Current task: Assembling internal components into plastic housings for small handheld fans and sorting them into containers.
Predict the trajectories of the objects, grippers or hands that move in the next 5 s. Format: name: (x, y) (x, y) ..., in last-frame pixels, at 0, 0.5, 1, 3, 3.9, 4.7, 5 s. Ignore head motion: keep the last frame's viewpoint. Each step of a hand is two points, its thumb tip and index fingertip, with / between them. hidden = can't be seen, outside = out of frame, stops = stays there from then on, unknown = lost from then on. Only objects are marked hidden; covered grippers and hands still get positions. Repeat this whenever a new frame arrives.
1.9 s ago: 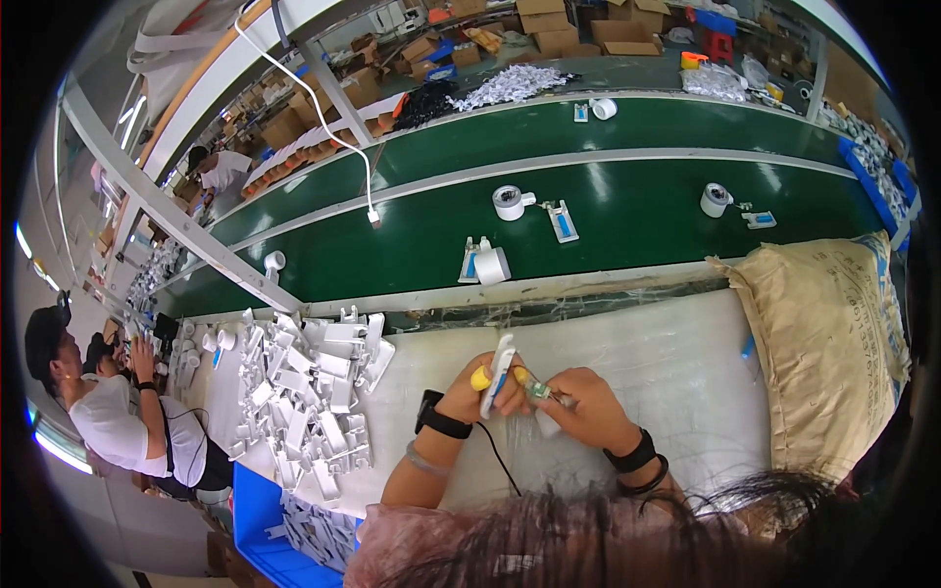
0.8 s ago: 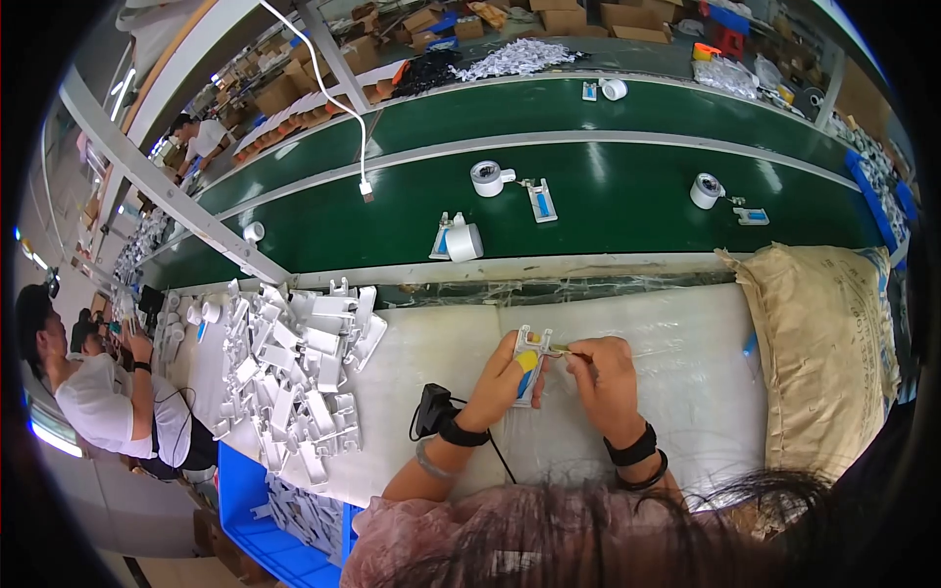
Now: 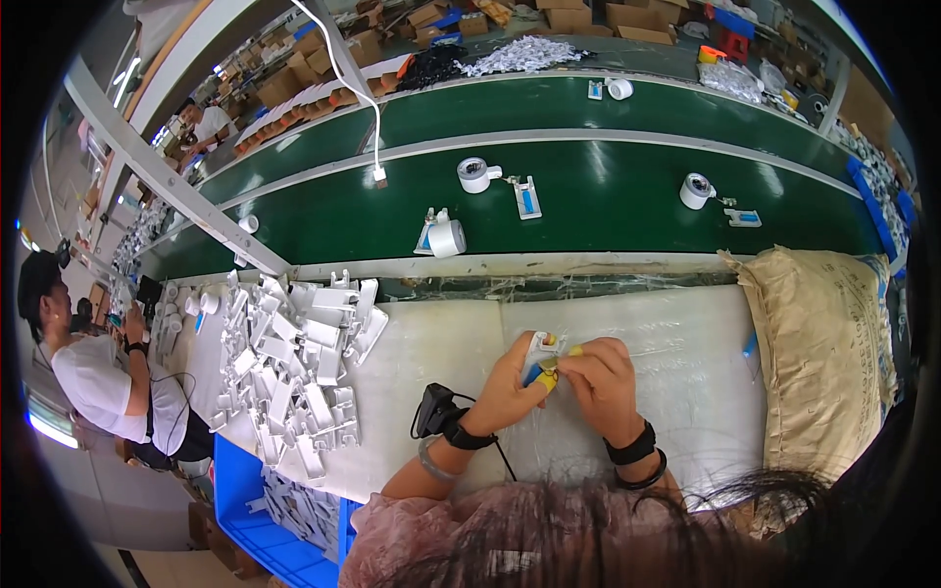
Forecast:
white mini fan assembly with blue battery: (541, 362) (544, 363) (547, 363) (558, 358) (458, 190) stops
white mini fan assembly with blue battery: (501, 187) (501, 187) (501, 187) (501, 187) (417, 192) (594, 376) (761, 327)
left hand: (549, 376)/(551, 343) (551, 379)/(555, 347) (550, 382)/(557, 349) (554, 361)/(563, 350) (440, 211)/(427, 208) (581, 407)/(576, 350) (571, 395)/(579, 377)
right hand: (570, 371)/(565, 364) (568, 369)/(567, 365) (570, 368)/(567, 363) (566, 370)/(566, 359) (569, 359)/(570, 343) (591, 345)/(590, 337) (783, 281)/(782, 267)

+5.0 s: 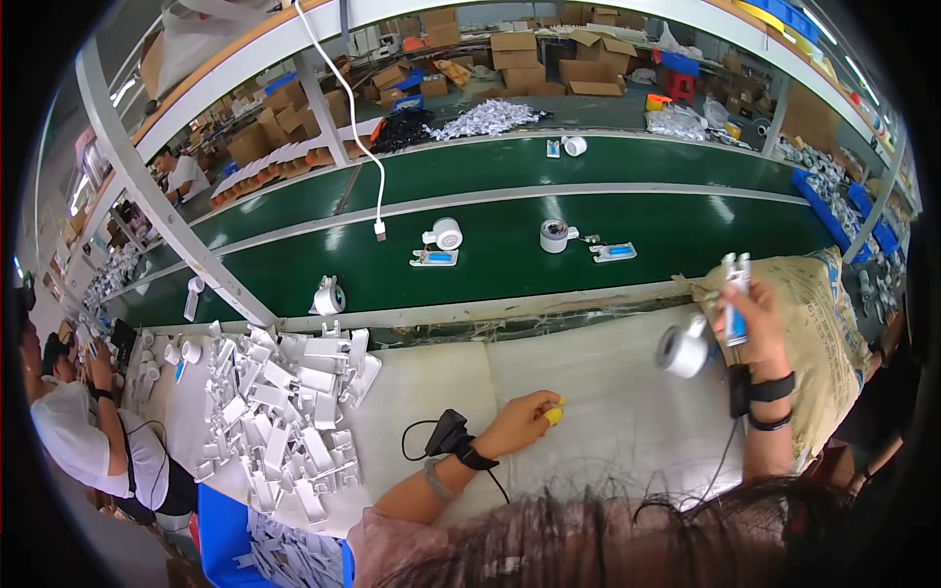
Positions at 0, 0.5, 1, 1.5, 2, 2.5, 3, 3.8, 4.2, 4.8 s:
white mini fan assembly with blue battery: (715, 319) (833, 262) hidden hidden hidden hidden hidden hidden hidden hidden
white mini fan assembly with blue battery: (584, 244) (584, 244) (584, 244) (539, 245) (525, 341) (564, 383) (550, 401) (546, 396) (554, 405) (556, 408)
left hand: (559, 417)/(563, 401) (559, 415)/(564, 402) (557, 416)/(563, 404) (558, 414)/(569, 404) (544, 378)/(525, 345) (565, 412)/(566, 392) (545, 392)/(553, 384) (546, 407)/(548, 380) (554, 423)/(558, 389) (557, 425)/(559, 390)
right hand: (731, 286)/(730, 276) (842, 313)/(842, 308) (809, 249)/(813, 240) (574, 260)/(571, 233) (553, 320)/(540, 314) (583, 395)/(577, 378) (568, 442)/(564, 432) (574, 404)/(576, 393) (571, 413)/(573, 404) (572, 415)/(572, 407)

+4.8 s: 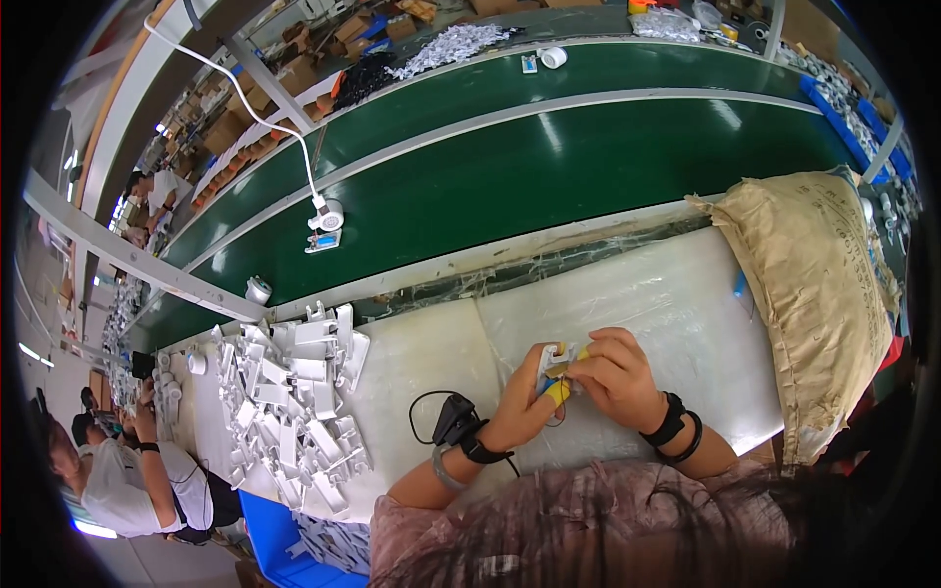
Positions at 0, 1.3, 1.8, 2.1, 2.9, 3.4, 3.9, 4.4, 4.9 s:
white mini fan assembly with blue battery: (554, 376) (564, 372) (541, 366) (556, 358) (580, 367) (591, 381) (582, 391) (537, 365) (526, 361)
left hand: (562, 389)/(561, 347) (564, 371)/(567, 341) (516, 336)/(539, 327) (526, 341)/(547, 333) (554, 359)/(581, 372) (569, 385)/(584, 389) (580, 370)/(592, 364) (527, 333)/(536, 321) (513, 329)/(511, 314)
right hand: (578, 377)/(575, 370) (582, 372)/(581, 364) (571, 379)/(578, 312) (586, 372)/(584, 314) (601, 357)/(599, 309) (600, 372)/(601, 330) (588, 349)/(593, 315) (574, 377)/(572, 331) (546, 410)/(547, 355)

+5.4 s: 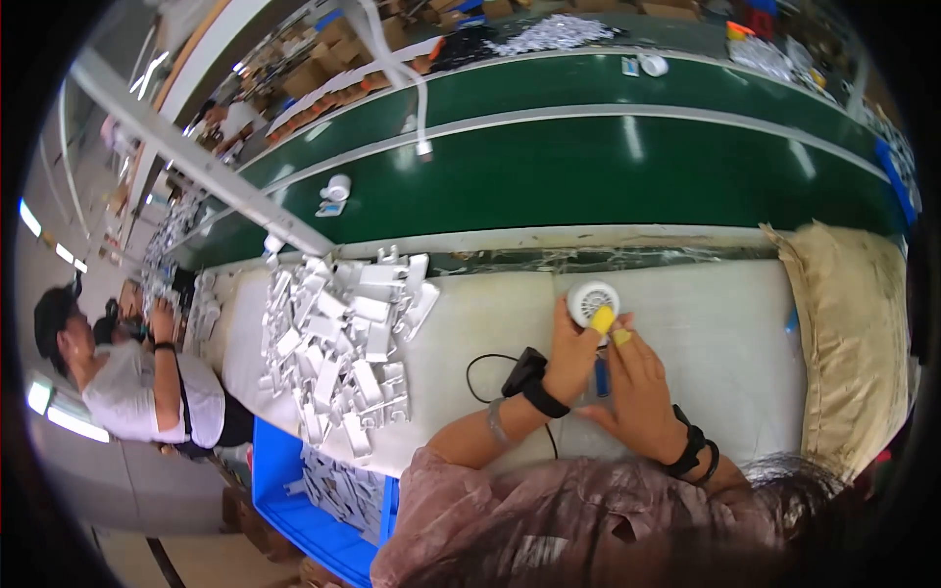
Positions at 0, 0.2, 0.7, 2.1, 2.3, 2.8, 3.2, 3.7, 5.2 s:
white mini fan assembly with blue battery: (598, 335) (602, 332) (620, 282) (621, 279) (619, 282) (560, 309) (564, 314) (578, 318) (580, 315)
white plastic handle cover: hidden hidden hidden (353, 353) (403, 328) (630, 304) (596, 350) (594, 343) (602, 347)
left hand: (603, 314)/(591, 293) (611, 304)/(596, 283) (629, 290)/(608, 272) (631, 291)/(614, 269) (615, 286)/(617, 267) (553, 277)/(546, 268) (558, 289)/(542, 271) (572, 300)/(552, 274) (589, 322)/(594, 303)
right hand: (585, 413)/(609, 347) (620, 377)/(631, 327) (415, 396)/(419, 374) (376, 366)/(379, 355) (406, 332)/(404, 323) (630, 326)/(635, 310) (581, 377)/(611, 337) (578, 368)/(607, 329) (591, 367)/(592, 346)

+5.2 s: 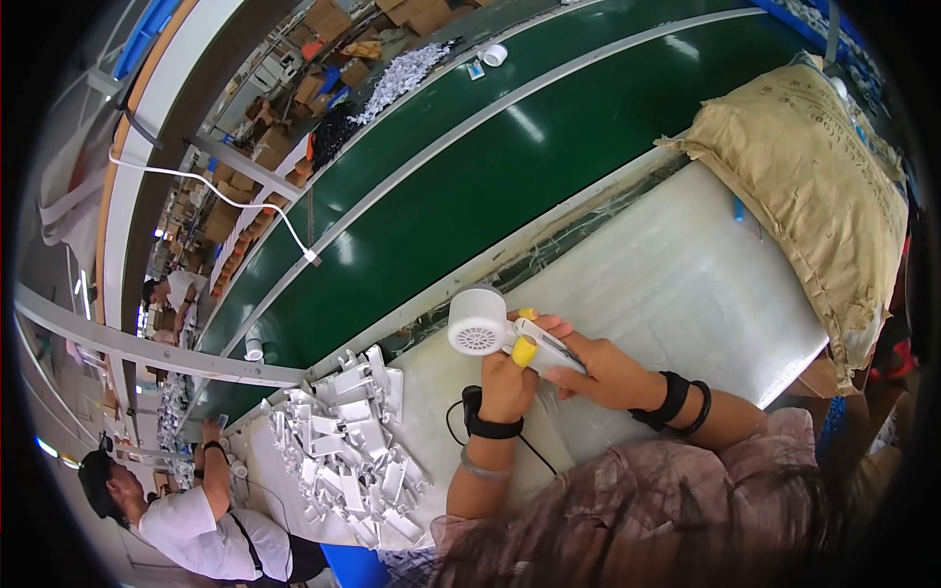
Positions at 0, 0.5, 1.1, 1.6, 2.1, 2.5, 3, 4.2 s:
white mini fan assembly with blue battery: (510, 335) (504, 341) (541, 308) (457, 254) (407, 231) (367, 248) stops
white plastic handle cover: (550, 350) (544, 351) (558, 343) (469, 277) (418, 247) (376, 261) stops
small blue-handled tool: (740, 210) (740, 210) (740, 210) (740, 210) (740, 210) (740, 210) (740, 208) (820, 210)
left hand: (526, 335)/(526, 312) (530, 343)/(526, 314) (548, 337)/(549, 307) (457, 263)/(459, 258) (437, 258)/(406, 240) (536, 374)/(533, 340) (546, 378)/(551, 361) (539, 384)/(546, 368)
right hand: (550, 373)/(546, 351) (550, 375)/(547, 329) (561, 350)/(538, 357) (545, 383)/(543, 389) (542, 383)/(541, 390) (577, 338)/(572, 330) (723, 238)/(733, 229) (844, 192)/(842, 167)

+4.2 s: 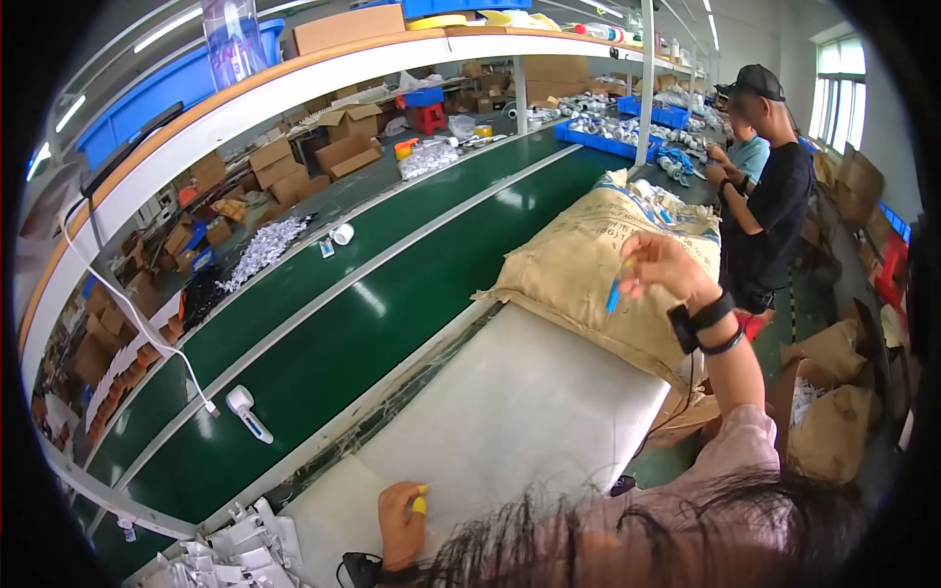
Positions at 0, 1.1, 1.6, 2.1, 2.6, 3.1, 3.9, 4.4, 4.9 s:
left hand: (420, 508)/(421, 492) (433, 490)/(430, 479) outside outside outside outside unknown
right hand: (630, 273)/(625, 257) (470, 483)/(452, 477) (440, 521)/(436, 516) (417, 480)/(422, 482) outside outside outside outside outside

